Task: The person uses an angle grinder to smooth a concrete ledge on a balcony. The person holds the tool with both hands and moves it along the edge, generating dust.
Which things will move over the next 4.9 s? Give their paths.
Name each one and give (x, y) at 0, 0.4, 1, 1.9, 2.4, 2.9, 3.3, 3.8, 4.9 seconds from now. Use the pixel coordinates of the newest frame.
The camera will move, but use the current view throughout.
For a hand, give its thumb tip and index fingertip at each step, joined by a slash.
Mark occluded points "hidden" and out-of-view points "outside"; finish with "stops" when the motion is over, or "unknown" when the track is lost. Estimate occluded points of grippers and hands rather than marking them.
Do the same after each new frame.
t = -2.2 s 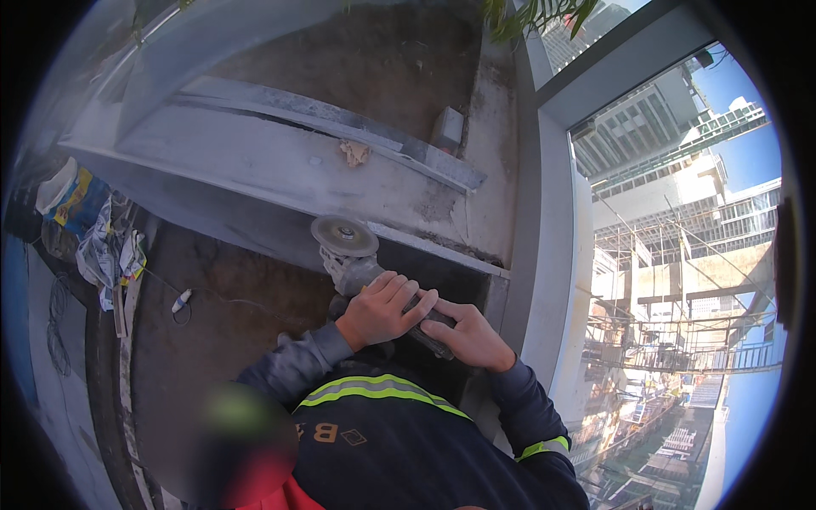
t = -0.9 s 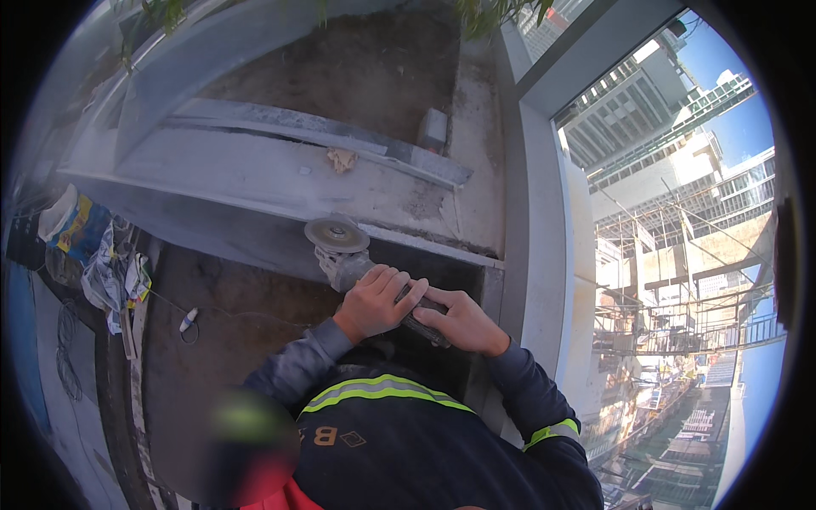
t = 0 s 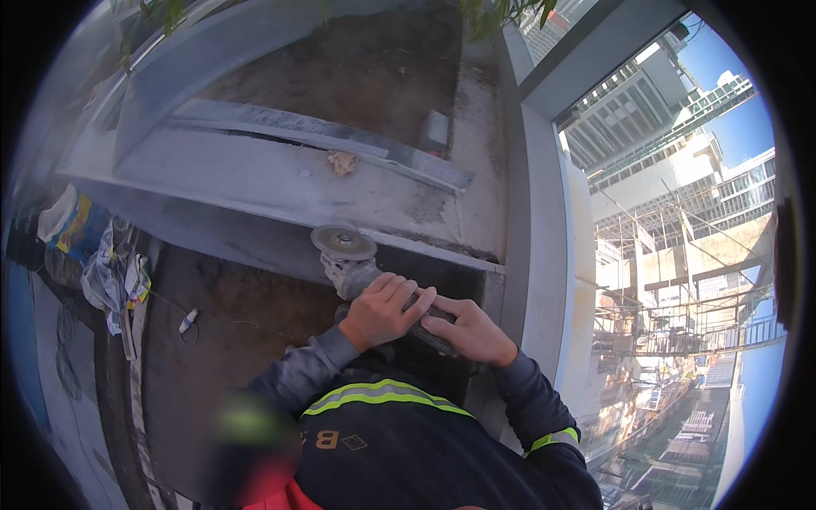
left hand: (415, 307)/(430, 289) (413, 305)/(429, 285) (412, 302)/(428, 281) (421, 310)/(440, 290) (410, 300)/(428, 279) (422, 311)/(441, 292) (421, 306)/(436, 287) (422, 304)/(437, 285) (432, 310)/(448, 290)

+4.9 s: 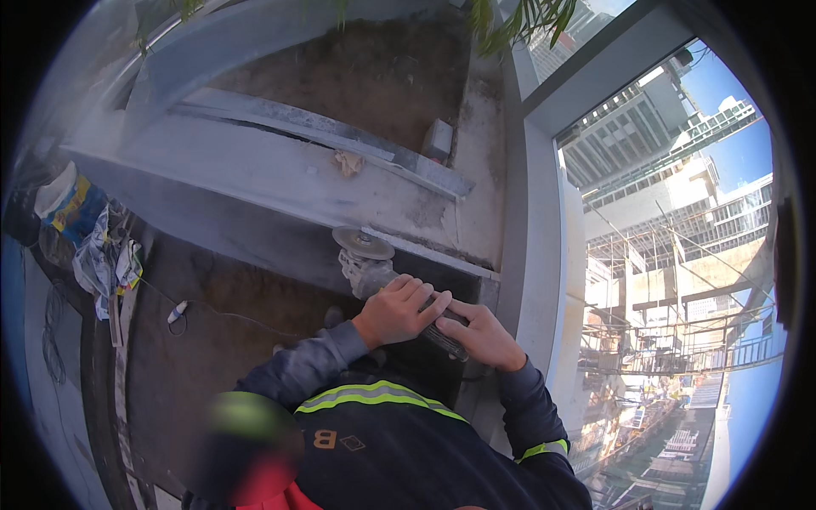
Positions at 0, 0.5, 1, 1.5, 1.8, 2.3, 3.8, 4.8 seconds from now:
dusty grey angle grinder: (377, 278) (372, 272) (386, 284) (385, 282) (390, 286) (388, 281) (395, 284) (400, 288)
left hand: (428, 313)/(446, 294) (423, 309)/(440, 289) (440, 317)/(455, 299) (436, 313)/(453, 296) (441, 316)/(459, 299) (438, 314)/(456, 296) (446, 318)/(462, 301) (450, 319)/(468, 302)
right hand: (439, 321)/(430, 298) (434, 317)/(427, 296) (449, 328)/(440, 307) (446, 323)/(439, 302) (452, 329)/(446, 311) (449, 325)/(442, 301) (456, 331)/(450, 305) (461, 329)/(455, 314)

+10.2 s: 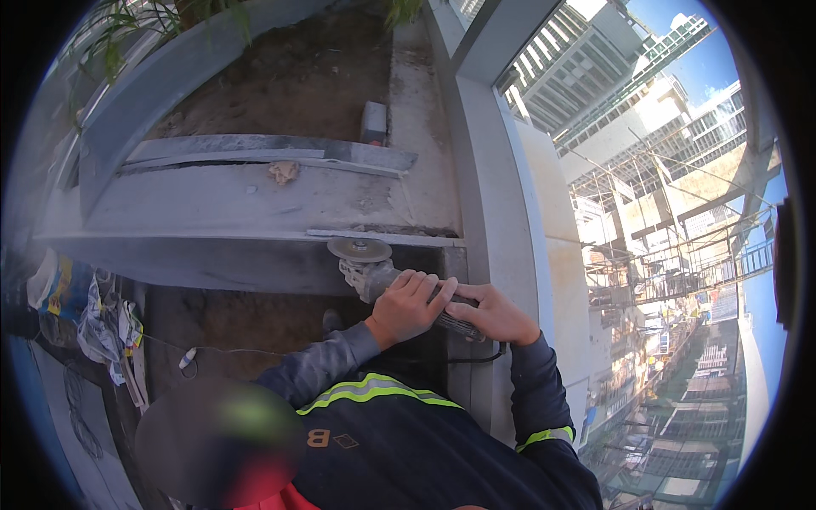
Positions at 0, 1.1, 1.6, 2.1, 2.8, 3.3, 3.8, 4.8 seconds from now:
dusty grey angle grinder: (381, 280) (382, 279) (381, 277) (348, 275) (195, 268) (176, 260) (233, 230) (433, 251)
left hand: (435, 301)/(451, 279) (439, 299)/(452, 278) (439, 301)/(452, 280) (403, 298)/(416, 275) (246, 289)/(252, 263) (227, 292)/(238, 274) (220, 271)/(238, 246) (428, 254)/(435, 265)
right hand: (450, 308)/(442, 292) (450, 310)/(443, 289) (450, 312)/(443, 290) (411, 310)/(409, 291) (245, 303)/(246, 284) (233, 335)/(233, 281) (266, 318)/(284, 267) (444, 323)/(453, 293)

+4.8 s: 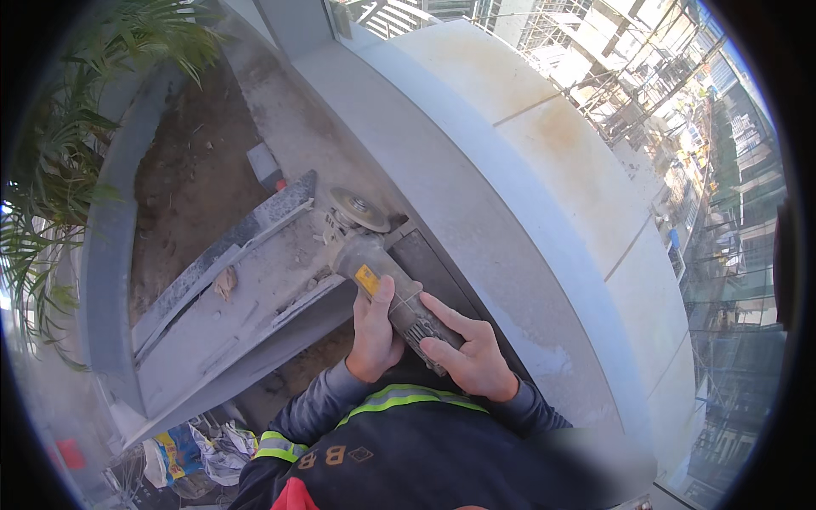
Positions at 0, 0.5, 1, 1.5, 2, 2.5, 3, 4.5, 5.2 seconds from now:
dusty grey angle grinder: (376, 272) (390, 270) (393, 269) (393, 266) (393, 263) stops
left hand: (375, 276)/(395, 274) (383, 270)/(404, 271) (388, 269)/(408, 270) (394, 267)/(407, 267) (391, 264)/(410, 264) (393, 260)/(407, 262) (395, 264)/(418, 269) (388, 256)/(413, 265) (382, 249)/(412, 259)
right hand: (425, 346)/(422, 300) (433, 342)/(429, 299) (436, 335)/(433, 295) (436, 332)/(431, 292) (434, 328)/(431, 288) (434, 324)/(430, 284) (435, 322)/(431, 282) (430, 319)/(430, 276) (426, 311)/(429, 272)

